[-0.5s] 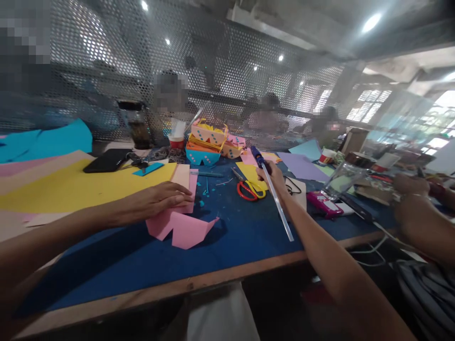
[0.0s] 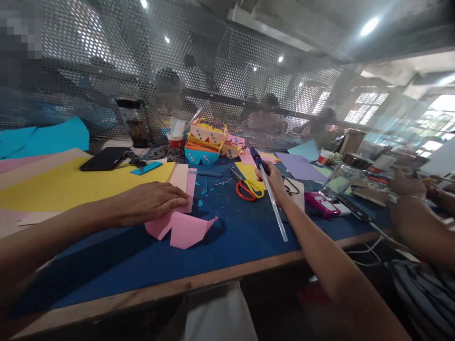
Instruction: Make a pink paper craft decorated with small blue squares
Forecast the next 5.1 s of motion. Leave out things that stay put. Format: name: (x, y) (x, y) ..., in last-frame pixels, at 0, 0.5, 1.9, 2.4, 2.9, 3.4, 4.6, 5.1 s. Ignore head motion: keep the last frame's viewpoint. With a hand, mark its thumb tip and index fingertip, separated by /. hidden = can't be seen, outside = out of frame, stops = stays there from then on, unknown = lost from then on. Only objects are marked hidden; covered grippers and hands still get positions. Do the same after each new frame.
pink paper glasses: (181, 228) (181, 228) (181, 228) (181, 228) (181, 228) (144, 238) (141, 244) (141, 244)
blue hot glue gun: (258, 160) (259, 160) (261, 167) (262, 177) stops
stack of yellow, peach and pink paper sheets: (112, 188) (110, 187) (101, 183) (98, 184) (93, 184) (85, 187) stops
left hand: (183, 200)/(191, 205) (184, 206)/(189, 202) (158, 180)/(166, 169) (157, 181)/(161, 170) stops
right hand: (254, 168)/(256, 163) (255, 169)/(257, 164) (263, 175)/(265, 167) (267, 183)/(267, 177) (202, 192)/(199, 187) (168, 227)/(165, 228) (201, 195)/(184, 191) (199, 203)/(181, 208)

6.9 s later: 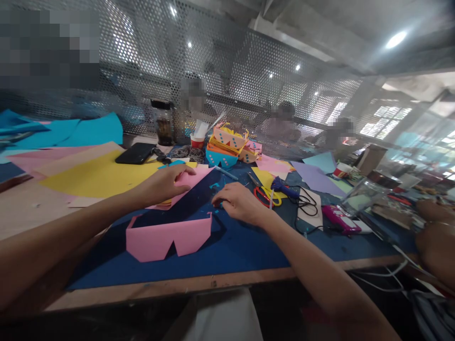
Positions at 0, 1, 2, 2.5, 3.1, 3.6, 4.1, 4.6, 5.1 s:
pink paper glasses: (170, 238) (170, 238) (170, 238) (182, 216) (199, 191) (200, 194) (200, 192) (199, 189) (197, 189)
blue hot glue gun: (281, 187) (281, 187) (281, 187) (281, 187) (278, 185) (278, 186) (282, 172) (266, 161) (242, 179)
left hand: (191, 187)/(194, 175) (191, 188)/(196, 176) (151, 207)/(151, 205) (170, 209)/(168, 211) (193, 185)/(191, 188) (192, 189)/(192, 190) (191, 188)/(191, 190) (192, 183)/(190, 186) (188, 183)/(186, 186)
right hand: (225, 200)/(213, 206) (231, 192)/(221, 195) (217, 194)/(211, 195) (207, 201)/(210, 207) (282, 189)/(279, 184) (288, 190)/(288, 186) (284, 181)/(286, 173) (259, 164)/(258, 165) (230, 190)/(232, 188)

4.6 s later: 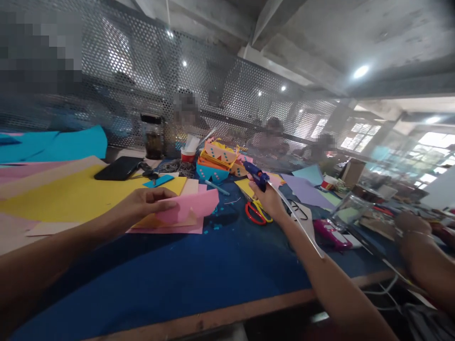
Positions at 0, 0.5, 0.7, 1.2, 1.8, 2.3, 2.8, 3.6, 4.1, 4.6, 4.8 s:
pink paper glasses: (188, 207) (185, 207) (180, 206) (180, 206) (180, 207) (181, 208) (181, 208) (180, 207) (179, 207) (177, 202) (178, 203)
blue hot glue gun: (257, 176) (232, 196) (222, 203) (218, 211) (215, 214) (215, 215) (214, 215) (214, 214) (226, 203) (241, 206) (235, 217)
left hand: (180, 202)/(178, 204) (175, 202)/(174, 205) (173, 201)/(172, 203) (173, 201)/(171, 202) (173, 202)/(171, 204) (173, 204)/(172, 205) (173, 203)/(172, 204) (173, 203)/(171, 204) (173, 200)/(171, 203) (168, 198)/(165, 200) (168, 199)/(166, 200)
right hand: (250, 179)/(250, 180) (220, 208)/(223, 205) (213, 217)/(216, 215) (213, 223)/(227, 225) (212, 226)/(223, 227) (212, 224)/(227, 228) (211, 225)/(226, 227) (212, 224)/(227, 227) (215, 214)/(224, 218) (240, 223)/(243, 224) (235, 236)/(241, 237)

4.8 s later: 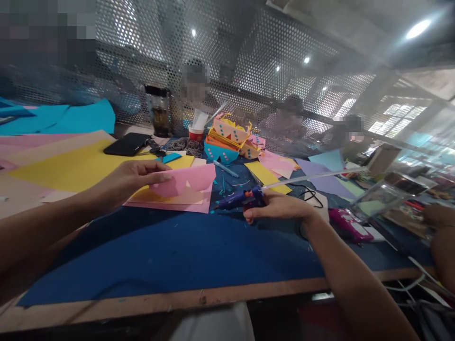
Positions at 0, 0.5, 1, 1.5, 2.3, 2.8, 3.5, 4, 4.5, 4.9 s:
blue hot glue gun: (243, 199) (241, 202) (242, 194) (235, 188) (226, 195) (227, 196) (226, 198) stops
small blue paper square: (212, 212) (212, 212) (208, 202) (198, 178) stops
left hand: (173, 176)/(172, 177) (173, 176)/(173, 177) (175, 176)/(174, 179) (177, 179)/(176, 182) stops
right hand: (242, 219)/(248, 220) (240, 222)/(251, 221) (241, 215)/(246, 214) (225, 203)/(228, 202) (222, 207)/(230, 205) (222, 210)/(225, 199) (226, 207)/(226, 200) stops

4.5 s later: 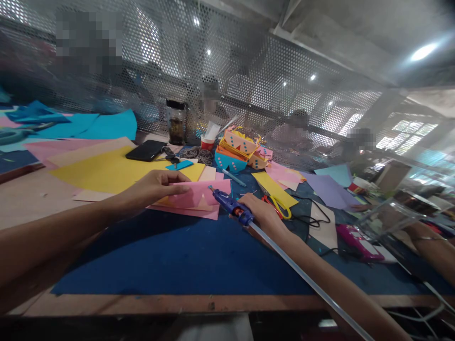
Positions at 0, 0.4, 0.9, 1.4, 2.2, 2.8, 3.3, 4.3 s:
blue hot glue gun: (234, 207) (234, 208) (235, 205) (235, 206) (234, 205) (235, 206) (235, 206) (240, 200)
right hand: (236, 217)/(233, 210) (236, 218)/(233, 211) (231, 216)/(234, 209) (230, 216)/(236, 210) (230, 215)/(237, 210) (231, 214)/(238, 211) (232, 216)/(239, 212) (235, 210)/(245, 215)

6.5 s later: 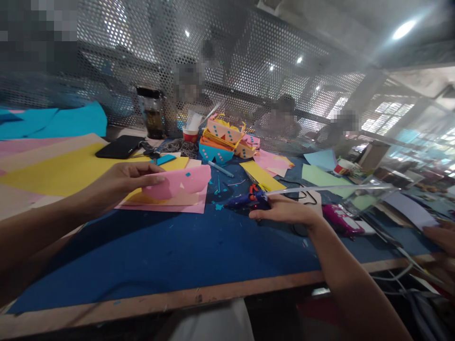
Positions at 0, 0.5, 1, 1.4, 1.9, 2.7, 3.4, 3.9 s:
pink paper glasses: (178, 183) (178, 182) (178, 183) (178, 183) (178, 187) (178, 192) stops
blue hot glue gun: (250, 201) (249, 201) (252, 196) (248, 195) (231, 201) (225, 209) stops
small blue paper square: (188, 174) (188, 175) (188, 174) (189, 176) (189, 179) (190, 185) stops
small blue paper square: (221, 207) (222, 206) (220, 199) (207, 185) (196, 184) (193, 193) stops
left hand: (165, 178)/(166, 179) (166, 178)/(166, 179) (166, 177)/(166, 179) (169, 179)/(168, 182) (169, 179)/(167, 182) (169, 184)/(168, 186) stops
right hand: (247, 214)/(258, 216) (246, 215)/(256, 216) (248, 210)/(254, 214) (239, 208)/(243, 207) (240, 198)/(229, 200) (236, 196)/(233, 201) stops

